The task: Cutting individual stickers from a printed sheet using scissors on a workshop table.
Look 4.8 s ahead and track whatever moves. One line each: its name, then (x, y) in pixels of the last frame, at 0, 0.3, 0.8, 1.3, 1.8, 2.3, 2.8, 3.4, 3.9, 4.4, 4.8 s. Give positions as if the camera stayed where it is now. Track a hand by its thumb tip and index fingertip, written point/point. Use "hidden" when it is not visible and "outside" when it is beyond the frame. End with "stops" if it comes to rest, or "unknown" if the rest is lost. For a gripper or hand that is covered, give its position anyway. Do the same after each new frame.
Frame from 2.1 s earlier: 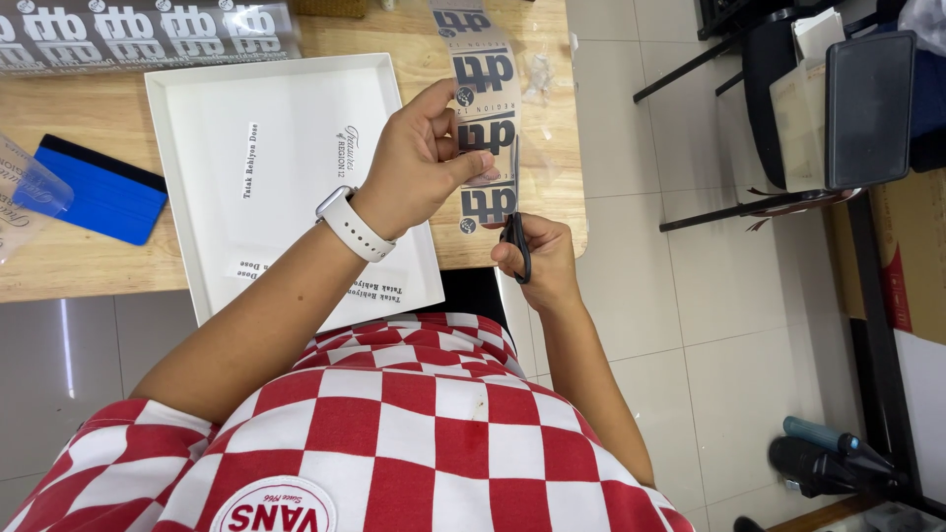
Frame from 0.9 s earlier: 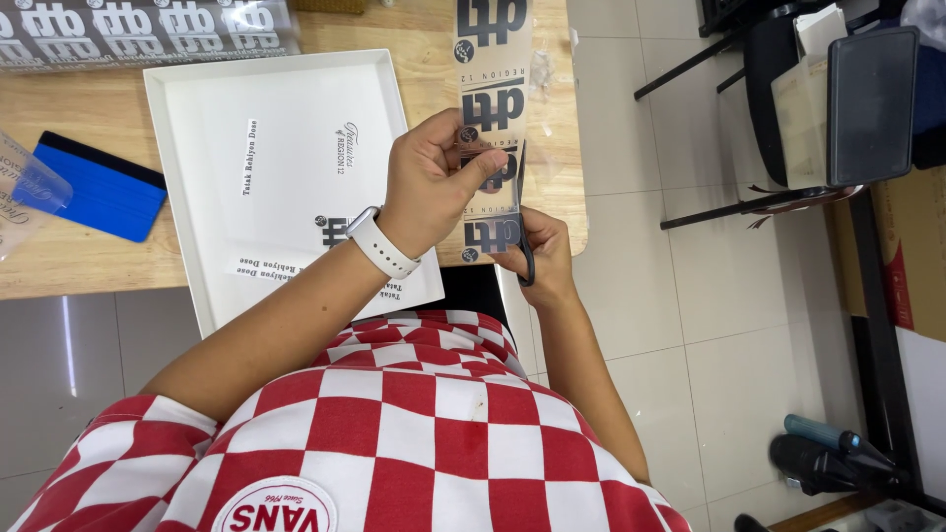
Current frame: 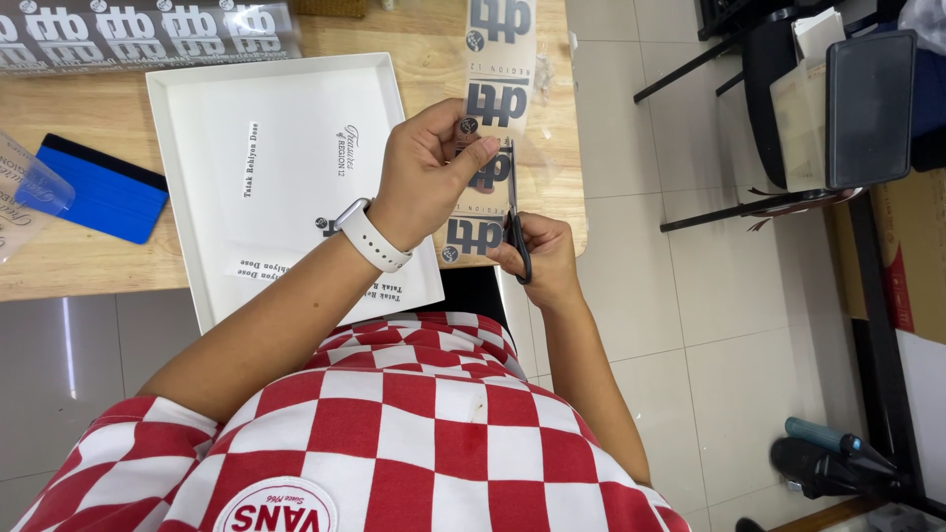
clear strip of dti logo stickers: (494, 118) (497, 119) (502, 131) (494, 138) (489, 133) (483, 148) (490, 169) (486, 166) (493, 183) (483, 188) (490, 209)
left hand: (492, 142)/(495, 127) (496, 146)/(498, 131) (505, 158)/(500, 150) (506, 165)/(503, 150) (487, 150)/(483, 168) (489, 131)/(489, 140) (491, 147)/(493, 154) (491, 144)/(491, 153) (500, 160)/(499, 167) (482, 114)/(483, 142) (487, 140)/(482, 165)

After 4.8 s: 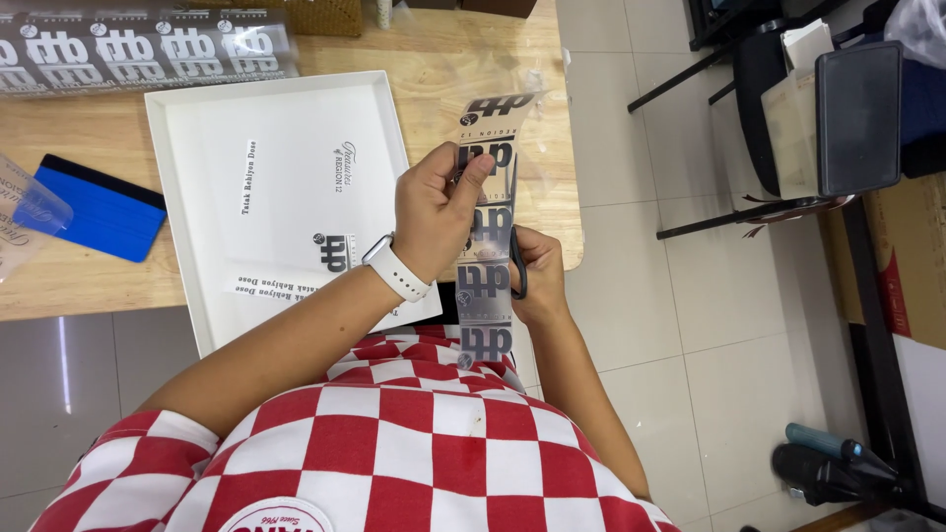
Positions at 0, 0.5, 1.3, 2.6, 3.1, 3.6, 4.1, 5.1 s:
clear strip of dti logo stickers: (486, 225) (489, 226) (495, 239) (488, 262) (488, 274) (489, 272) (493, 278) (483, 285)
left hand: (482, 157)/(478, 181) (480, 161)/(480, 185) (488, 173)/(490, 198) (486, 176)/(489, 195) (479, 165)/(485, 184) (478, 168)/(485, 185) (494, 182)/(496, 201) (497, 173)/(498, 197)
right hand: (474, 252)/(485, 245) (466, 258)/(480, 244) (483, 250)/(498, 246) (480, 259)/(490, 250) (468, 259)/(479, 251) (470, 257)/(481, 254) (471, 258)/(483, 246) (484, 264)/(497, 263)

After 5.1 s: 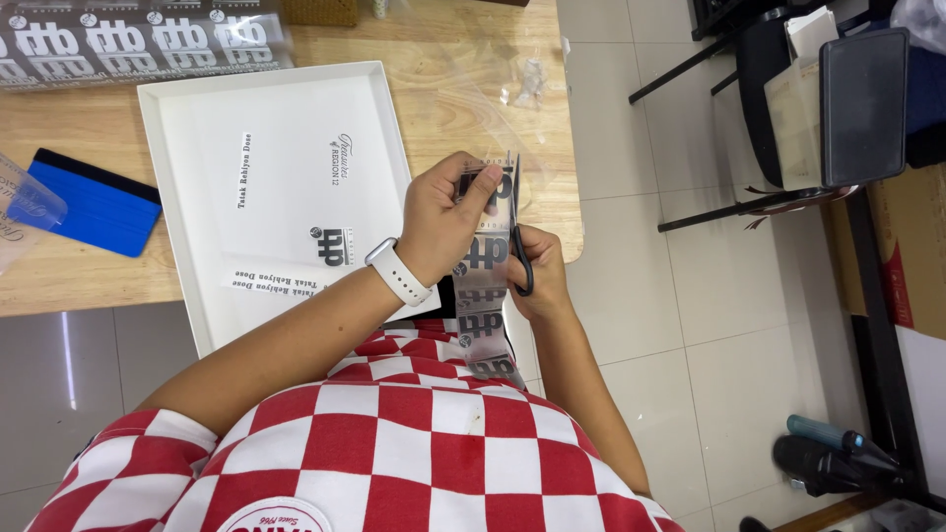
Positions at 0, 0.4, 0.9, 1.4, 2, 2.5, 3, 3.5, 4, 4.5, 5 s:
black-handled scissors: (516, 233) (518, 232) (493, 184) (432, 156) (475, 178) (475, 279) (458, 287) (460, 284) (460, 283) (461, 278) (488, 214)
clear strip of dti logo stickers: (482, 278) (493, 281) (478, 254) (412, 187) (446, 150) (404, 200) (429, 223) (431, 222) (437, 222) (442, 224) (434, 206)
left hand: (494, 164)/(497, 189) (501, 175)/(502, 197) (471, 131)/(470, 143) (405, 166)/(390, 153) (432, 183)/(428, 167) (378, 239)/(398, 203) (403, 256)/(424, 221) (402, 254)/(425, 221) (404, 255)/(428, 223) (413, 255)/(436, 222) (401, 247)/(425, 214)
right hand: (483, 256)/(496, 256) (481, 252)/(487, 245) (464, 197)/(469, 190) (397, 140)/(400, 148) (420, 202)/(443, 191) (469, 326)/(465, 296) (445, 330)/(444, 300) (446, 324)/(447, 298) (443, 325)/(447, 299) (444, 315)/(449, 292) (461, 196)/(444, 181)

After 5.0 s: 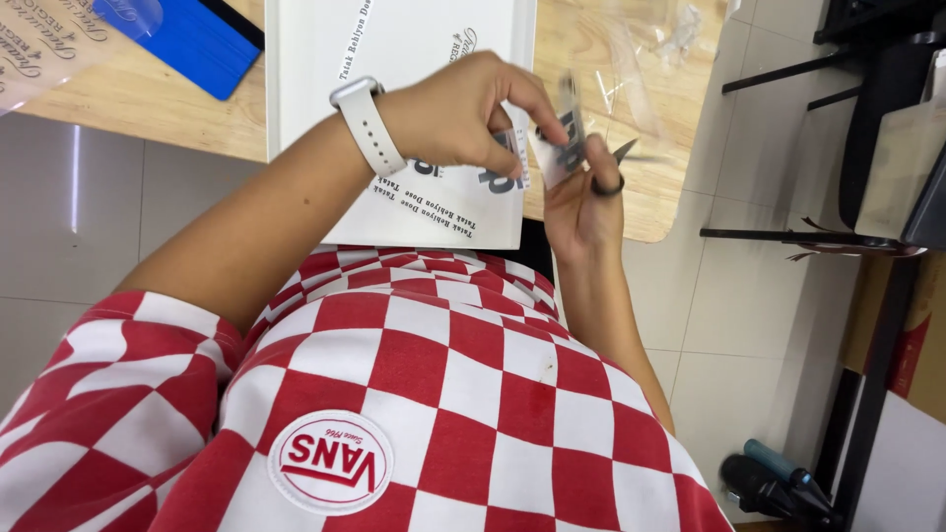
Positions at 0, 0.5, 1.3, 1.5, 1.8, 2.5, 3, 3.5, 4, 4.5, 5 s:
black-handled scissors: (609, 166) (681, 131) (569, 244) (566, 232) (563, 230) (561, 229) (562, 227) (561, 228) (555, 229) (642, 176) (677, 183)
clear strip of dti logo stickers: (563, 139) (659, 71) (601, 115) (604, 141) (597, 140) (607, 142) (607, 144) (611, 151) (594, 150) (605, 152) (635, 159)
single dti logo sticker: (506, 160) (449, 152) (474, 131) stops
single dti logo sticker: hidden hidden hidden hidden hidden hidden hidden hidden hidden (503, 190) (499, 164)
left hand: (523, 173)/(563, 146) (428, 144)/(487, 128) (538, 165)/(574, 145) (545, 182)/(575, 165) (544, 189)/(576, 164) (539, 186)/(577, 166) (545, 192)/(578, 170) (545, 197)/(581, 176) (536, 197)/(569, 173) (509, 189)/(541, 167) (501, 134)/(515, 115)
right hand: (590, 137)/(570, 115) (608, 114)/(653, 121) (549, 284)/(545, 257) (542, 271)/(540, 243) (538, 267)/(536, 238) (537, 263)/(535, 237) (537, 262)/(535, 240) (537, 260)/(536, 238) (533, 268)/(534, 244) (585, 161)/(628, 169) (614, 167)/(655, 176)

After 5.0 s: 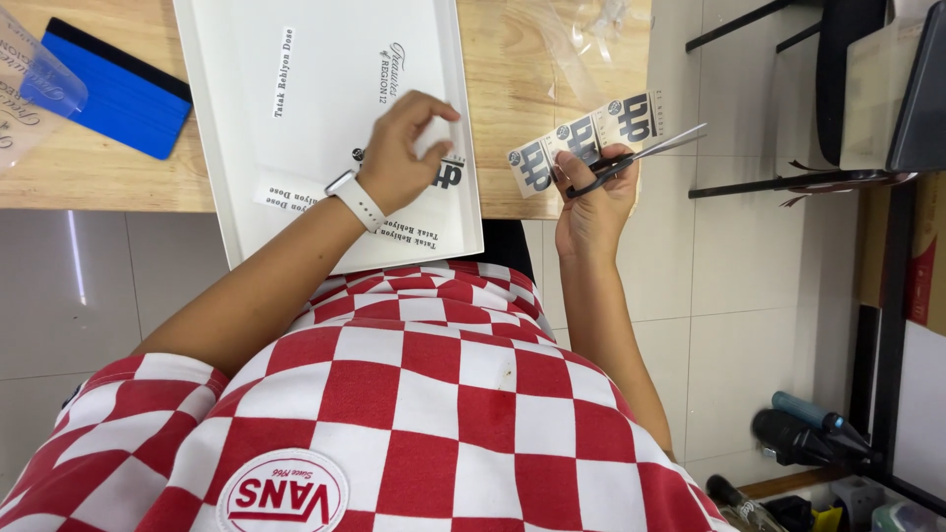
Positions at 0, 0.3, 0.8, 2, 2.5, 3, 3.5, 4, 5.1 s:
black-handled scissors: (628, 160) (631, 153) (619, 142) (524, 165) (524, 165) (524, 185) (523, 215) (511, 210) (515, 193)
clear strip of dti logo stickers: (582, 143) (584, 135) (568, 120) (558, 87) (558, 83) (535, 100) (541, 149) (522, 144) (507, 118)
single dti logo sticker: (446, 173) (435, 173) (382, 146) stops
left hand: (446, 142)/(454, 122) (418, 187)/(420, 157) (495, 159)/(484, 130) (501, 90)/(502, 95) (499, 93)/(501, 99) (493, 129)/(491, 50) (473, 173)/(511, 156) (459, 170)/(494, 151) (493, 136)/(489, 113)
right hand: (564, 155)/(606, 156) (564, 151)/(606, 150) (550, 135)/(592, 133) (491, 194)/(498, 171) (490, 197)/(498, 173) (494, 214)/(500, 194) (496, 253)/(502, 222) (493, 247)/(500, 223) (483, 223)/(489, 196)

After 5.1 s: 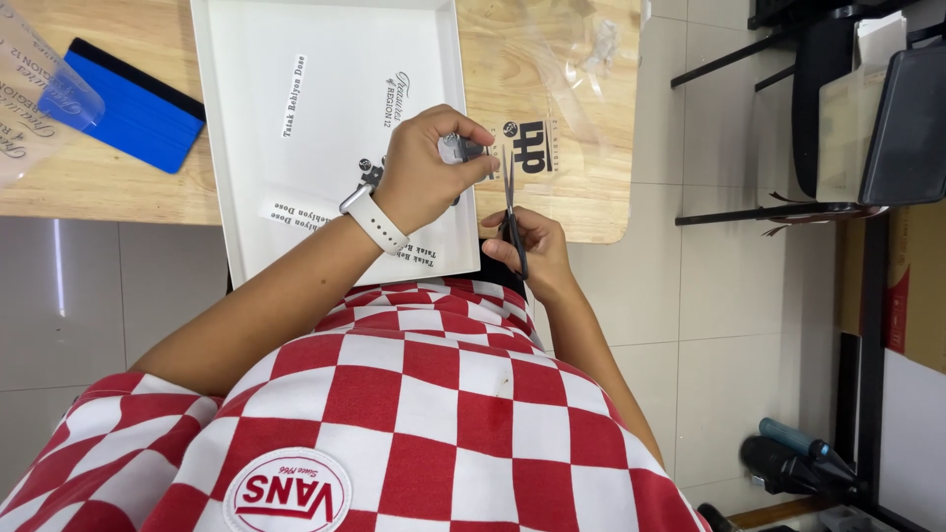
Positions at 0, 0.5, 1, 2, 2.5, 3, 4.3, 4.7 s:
black-handled scissors: (511, 217) (505, 212) (507, 208) (512, 208) (516, 221) (506, 224) (616, 133) (586, 144)
clear strip of dti logo stickers: (506, 148) (506, 152) (506, 149) (514, 161) (515, 176) (503, 182) (524, 133) (529, 130)
left hand: (492, 164)/(489, 142) (491, 166)/(494, 142) (490, 165)/(492, 141) (500, 173)/(500, 149) (480, 162)/(519, 168) (464, 177)/(496, 171) (476, 173)/(507, 136) (487, 170)/(515, 133)
right hand: (480, 245)/(486, 219) (477, 241)/(484, 219) (478, 238)/(484, 216) (480, 239)/(492, 215) (490, 248)/(497, 235) (483, 250)/(492, 239) (578, 147)/(597, 138) (530, 143)/(561, 141)

